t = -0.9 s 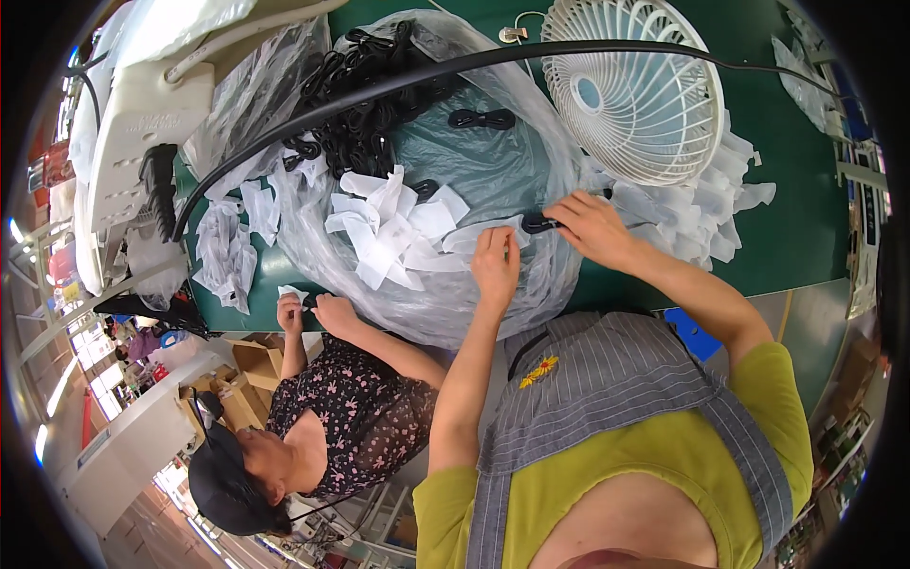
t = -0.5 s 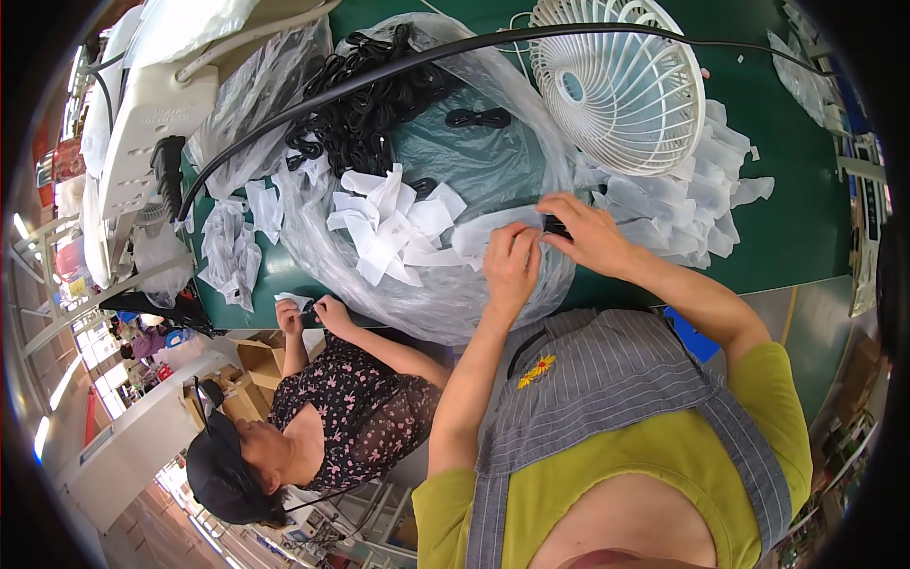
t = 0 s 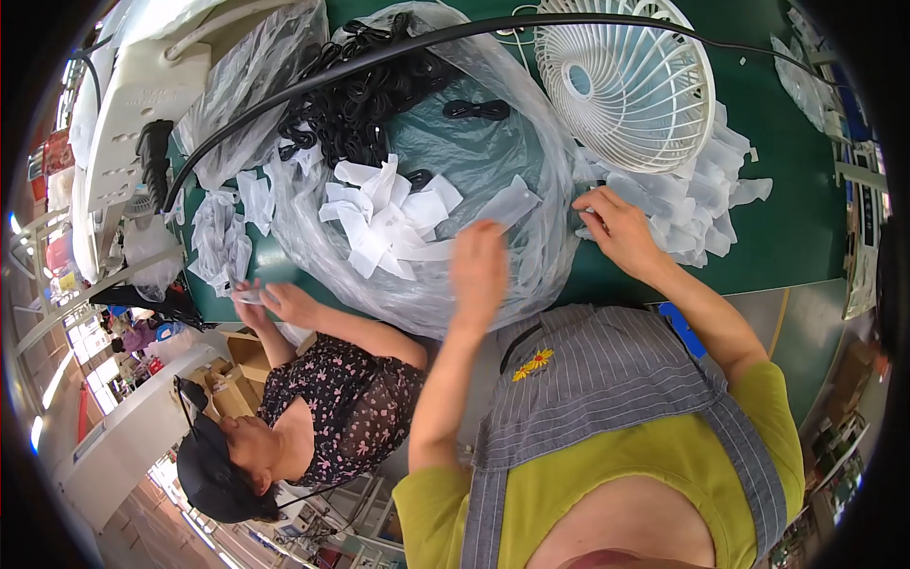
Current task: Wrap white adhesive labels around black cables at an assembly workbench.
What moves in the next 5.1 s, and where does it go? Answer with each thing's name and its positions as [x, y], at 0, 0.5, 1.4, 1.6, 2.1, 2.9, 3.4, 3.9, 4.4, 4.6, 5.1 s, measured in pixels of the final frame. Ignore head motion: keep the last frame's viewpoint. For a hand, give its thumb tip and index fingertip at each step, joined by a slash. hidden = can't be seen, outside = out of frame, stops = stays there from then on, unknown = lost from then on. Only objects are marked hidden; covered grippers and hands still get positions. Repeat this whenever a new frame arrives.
coiled black cable: [476, 110] [476, 110] [478, 135] [496, 157] [522, 168] [543, 226] [538, 214] [531, 235] hidden hidden hidden
white translucent sleeve label: [505, 206] [496, 217] [484, 232] [483, 233] [474, 235] [475, 216] [475, 213] [466, 259] [536, 240] [567, 232] hidden
left hand: [495, 242]/[493, 225] [420, 246]/[402, 230] [519, 224]/[514, 213] [517, 222]/[512, 213] [520, 220]/[515, 213] [508, 224]/[507, 217] [497, 224]/[495, 216] [501, 224]/[501, 215] [543, 229]/[546, 219] [503, 215]/[498, 199] [456, 209]/[453, 206]
right hand: [580, 226]/[571, 206] [530, 221]/[518, 208] [501, 139]/[486, 123] [523, 178]/[514, 157] [552, 190]/[547, 164] [586, 225]/[565, 205] [566, 230]/[556, 205] [564, 231]/[538, 216] [556, 228]/[535, 196] [605, 216]/[595, 205] [479, 138]/[464, 109]

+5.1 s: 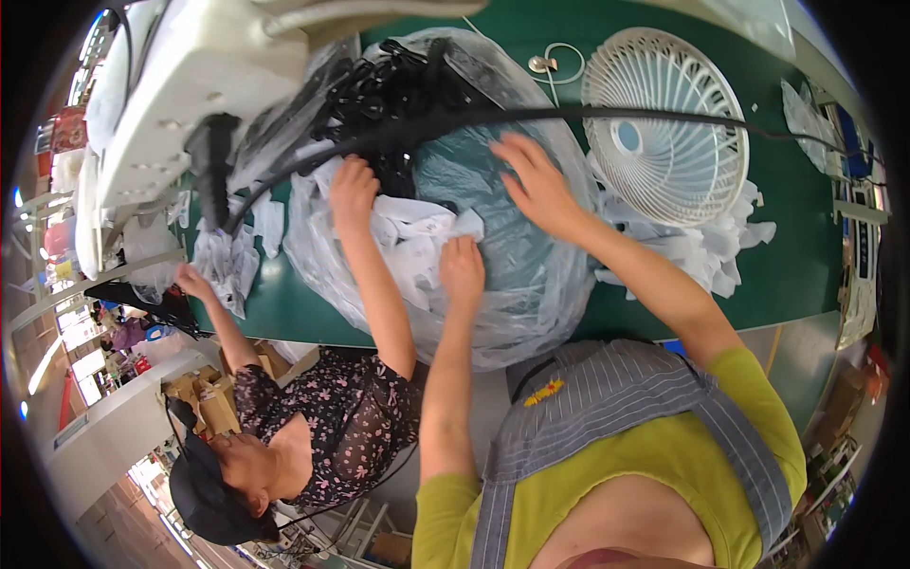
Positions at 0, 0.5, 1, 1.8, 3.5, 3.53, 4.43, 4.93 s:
coiled black cable: hidden hidden [578, 244] [539, 256] hidden hidden hidden hidden
white translucent sleeve label: [464, 228] [485, 253] [483, 257] [485, 254] [546, 244] [548, 243] hidden hidden
coiled black cable: hidden hidden [526, 164] [526, 164] [526, 164] [526, 164] [515, 153] [558, 256]
white translucent sleeve label: hidden hidden hidden hidden [486, 278] [486, 278] [484, 268] [490, 258]
left hand: [474, 243]/[471, 239] [517, 263]/[515, 256] [534, 256]/[534, 243] [510, 255]/[508, 253] [538, 262]/[534, 253] [547, 263]/[543, 255] [527, 254]/[523, 252] [521, 259]/[518, 254]
right hand: [508, 176]/[497, 145] [504, 168]/[488, 152] [582, 238]/[570, 220] [569, 265]/[551, 252] [566, 282]/[561, 237] [569, 280]/[564, 238] [518, 177]/[521, 162] [580, 260]/[579, 251]

